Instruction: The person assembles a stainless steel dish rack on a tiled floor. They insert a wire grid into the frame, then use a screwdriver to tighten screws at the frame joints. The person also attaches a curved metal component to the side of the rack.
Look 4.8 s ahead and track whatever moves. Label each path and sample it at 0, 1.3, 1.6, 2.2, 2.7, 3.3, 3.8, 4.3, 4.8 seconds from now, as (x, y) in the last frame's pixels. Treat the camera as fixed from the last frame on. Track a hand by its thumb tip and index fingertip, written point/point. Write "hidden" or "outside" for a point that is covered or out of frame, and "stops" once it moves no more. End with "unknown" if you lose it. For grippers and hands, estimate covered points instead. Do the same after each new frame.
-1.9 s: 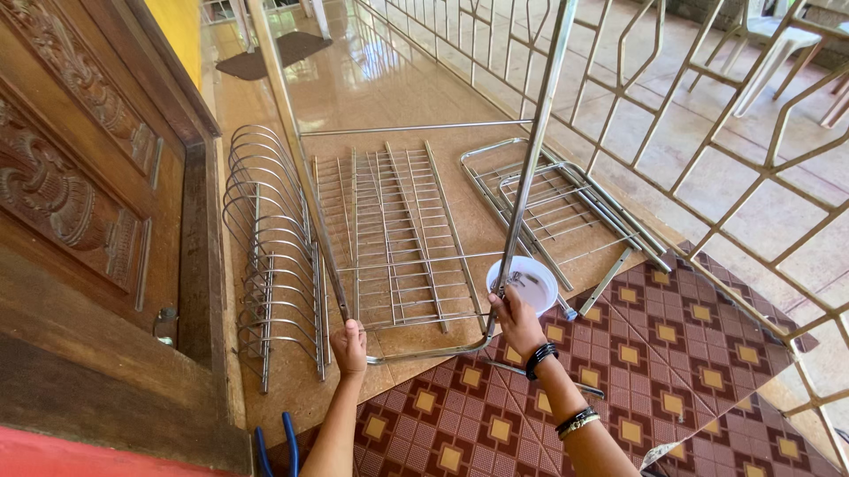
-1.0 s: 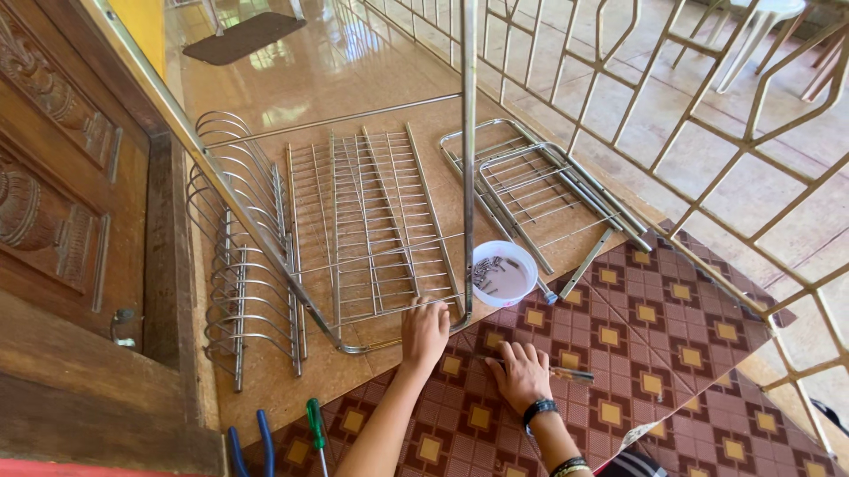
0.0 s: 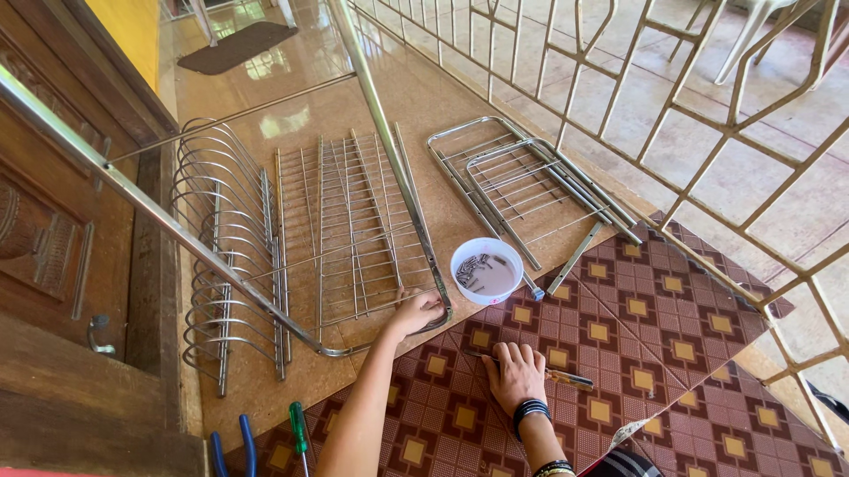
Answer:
U-shaped steel side frame with crossbars: (338, 252) (342, 260) (365, 253) (357, 253) (349, 257) (348, 257) (347, 255) stops
left hand: (442, 309)/(441, 307) (437, 288)/(428, 280) (436, 310)/(433, 278) (433, 315)/(442, 296) (442, 319)/(446, 304) (440, 315)/(445, 297) (429, 303)/(439, 290) (448, 302)/(438, 287) (449, 299)/(436, 282)
right hand: (485, 357)/(497, 351) (441, 324)/(454, 316) (449, 333)/(458, 317) (457, 335)/(457, 328) (457, 331)/(458, 326) (451, 332)/(456, 333) (447, 328)/(457, 327) (444, 330)/(453, 319) (453, 328)/(455, 315)

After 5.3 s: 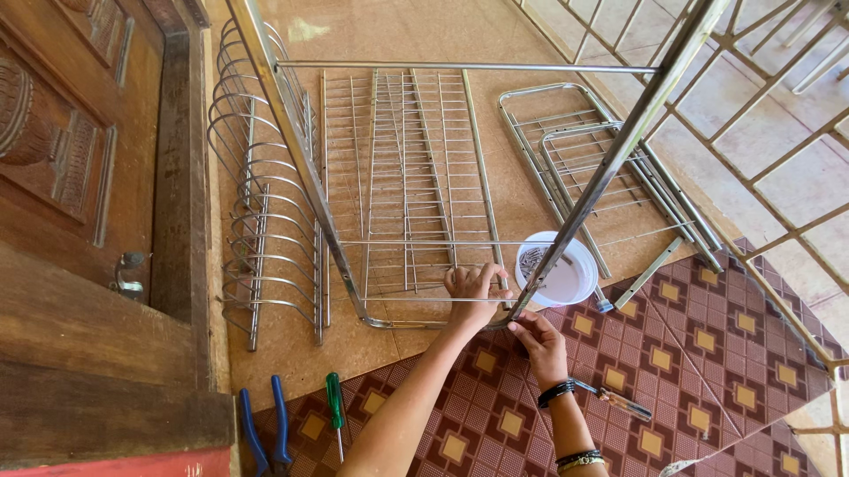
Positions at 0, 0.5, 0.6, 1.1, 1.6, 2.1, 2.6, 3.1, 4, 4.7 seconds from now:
left hand: (514, 292)/(501, 273) (517, 291)/(503, 272) (516, 290)/(503, 271) (519, 293)/(503, 275) (519, 294)/(504, 276) (512, 309)/(513, 288) (512, 309)/(512, 289) (513, 306)/(509, 288) (497, 288)/(485, 285) (510, 287)/(484, 277)

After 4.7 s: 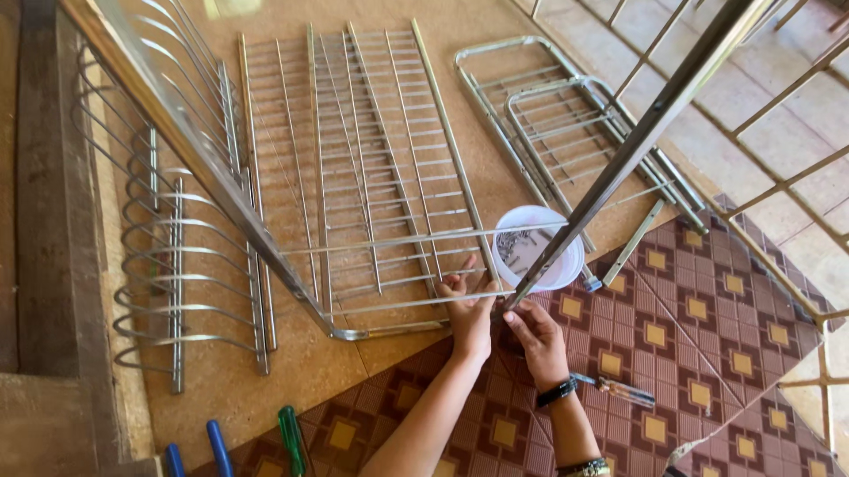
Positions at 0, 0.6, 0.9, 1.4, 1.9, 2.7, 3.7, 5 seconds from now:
U-shaped steel side frame with crossbars: (424, 238) (419, 236) (420, 238) (417, 242) (422, 244) (406, 245) (449, 309) (429, 366)
flat steel wire grid shelf: (391, 166) (389, 171) (389, 169) (391, 174) (392, 179) (392, 169) (508, 190) (500, 192)
left hand: (494, 285)/(463, 276) (494, 281)/(462, 276) (496, 280)/(463, 276) (497, 277)/(465, 270) (497, 279)/(477, 266) (483, 287)/(471, 273) (560, 325)/(546, 286) (547, 301)/(550, 291)
right hand: (509, 317)/(509, 303) (510, 316)/(510, 300) (509, 316)/(509, 300) (511, 314)/(511, 299) (511, 317)/(512, 302) (504, 322)/(503, 310) (573, 345)/(576, 330) (617, 346)/(637, 341)

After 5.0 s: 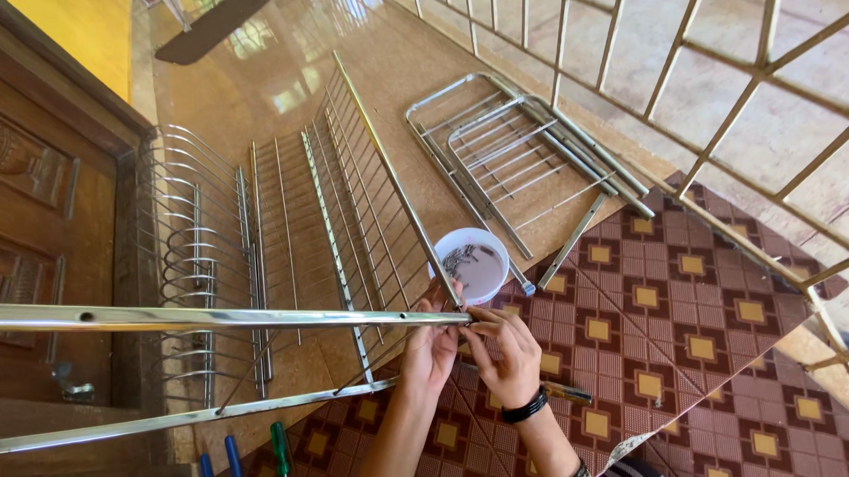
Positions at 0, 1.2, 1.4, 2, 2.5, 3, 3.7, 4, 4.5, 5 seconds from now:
U-shaped steel side frame with crossbars: (299, 360) (265, 354) (264, 353) (261, 351) (260, 352) (259, 356) (247, 357) (259, 352) (276, 344) (286, 337)
flat steel wire grid shelf: (365, 225) (381, 214) (382, 213) (380, 210) (380, 208) (382, 213) (367, 226) (363, 230) (360, 233) (355, 230)
left hand: (422, 303)/(436, 295) (447, 287)/(450, 266) (448, 287)/(449, 266) (442, 284)/(445, 267) (444, 284)/(447, 268) (446, 277)/(451, 265) (458, 301)/(465, 273) (455, 298)/(462, 286) (469, 312)/(473, 285) (465, 305)/(456, 270)
right hand: (467, 331)/(477, 325) (475, 320)/(485, 311) (477, 320)/(484, 299) (477, 318)/(474, 295) (475, 318)/(476, 297) (478, 315)/(481, 294) (473, 330)/(481, 321) (469, 328)/(481, 324) (500, 326)/(502, 314) (407, 364)/(436, 282)

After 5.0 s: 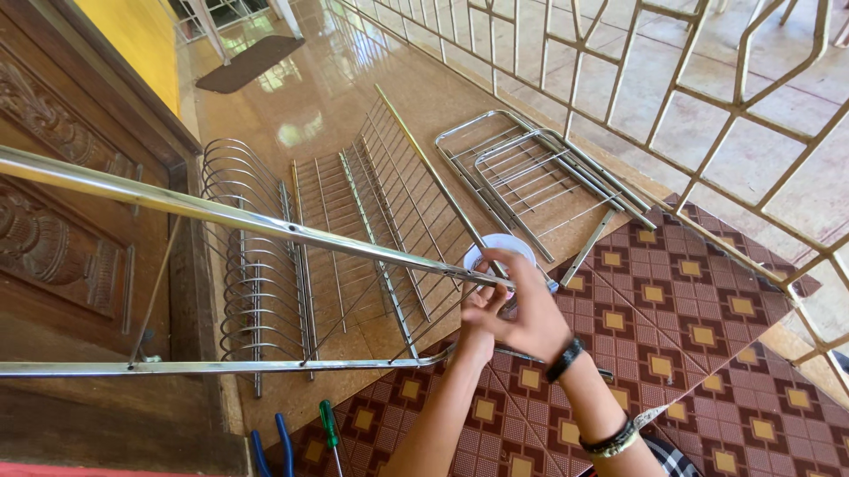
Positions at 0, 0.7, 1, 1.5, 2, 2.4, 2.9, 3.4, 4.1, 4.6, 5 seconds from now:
U-shaped steel side frame with crossbars: (348, 311) (372, 236) (378, 209) (371, 190) (484, 130) (520, 183) (548, 245) (536, 263) (536, 273) (538, 265) (547, 262)
flat steel wire grid shelf: (409, 223) (397, 237) (381, 238) (343, 221) (342, 189) (354, 183) (385, 177) (379, 180) (386, 188) (384, 192) (390, 195)
screwdriver with brown and black handle: (537, 359) (537, 359) (537, 359) (537, 359) (537, 359) (537, 359) (537, 359) (537, 359) (537, 359) (534, 359) (467, 394)
left hand: (503, 284)/(490, 260) (508, 304)/(505, 300) (494, 316)/(486, 311) (437, 310)/(419, 278) (408, 323)/(387, 318) (398, 325)/(387, 320) (403, 319)/(407, 331) (403, 335)/(411, 350) (415, 340)/(417, 337) (372, 324)/(393, 324) (406, 311)/(425, 321)
right hand: (470, 315)/(490, 253) (476, 230)/(485, 234) (475, 210)/(480, 222) (486, 178)/(466, 200) (548, 238)/(501, 246) (541, 274)/(503, 278) (532, 309)/(496, 310) (488, 324)/(488, 339) (497, 347)/(498, 333) (546, 374)/(551, 367) (470, 410)/(477, 397)

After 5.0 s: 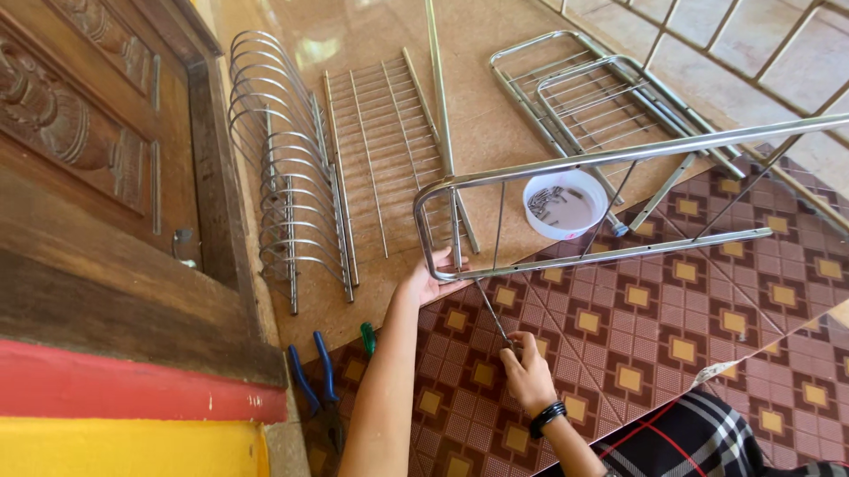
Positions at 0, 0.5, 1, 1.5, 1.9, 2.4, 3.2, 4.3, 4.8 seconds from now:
U-shaped steel side frame with crossbars: (609, 209) (614, 207) (634, 178) (634, 187) stops
flat steel wire grid shelf: (442, 119) (446, 113) (458, 102) (459, 113) (458, 116) (462, 119) (462, 118) (459, 110) (459, 107)
screwdriver with brown and black handle: (505, 335) (520, 343) (524, 323) (527, 313) (525, 313) (519, 312) (520, 314) (514, 322) (509, 306)
left hand: (447, 247)/(463, 260) (455, 258)/(466, 262) (465, 239)/(480, 246) stops
right hand: (507, 351)/(514, 340) (503, 360)/(509, 350) (503, 361)/(509, 352) (503, 355)/(516, 349) (503, 355)/(515, 347) (505, 354)/(517, 347) (502, 353)/(514, 348) (491, 344)/(506, 355) (497, 336)/(495, 342)

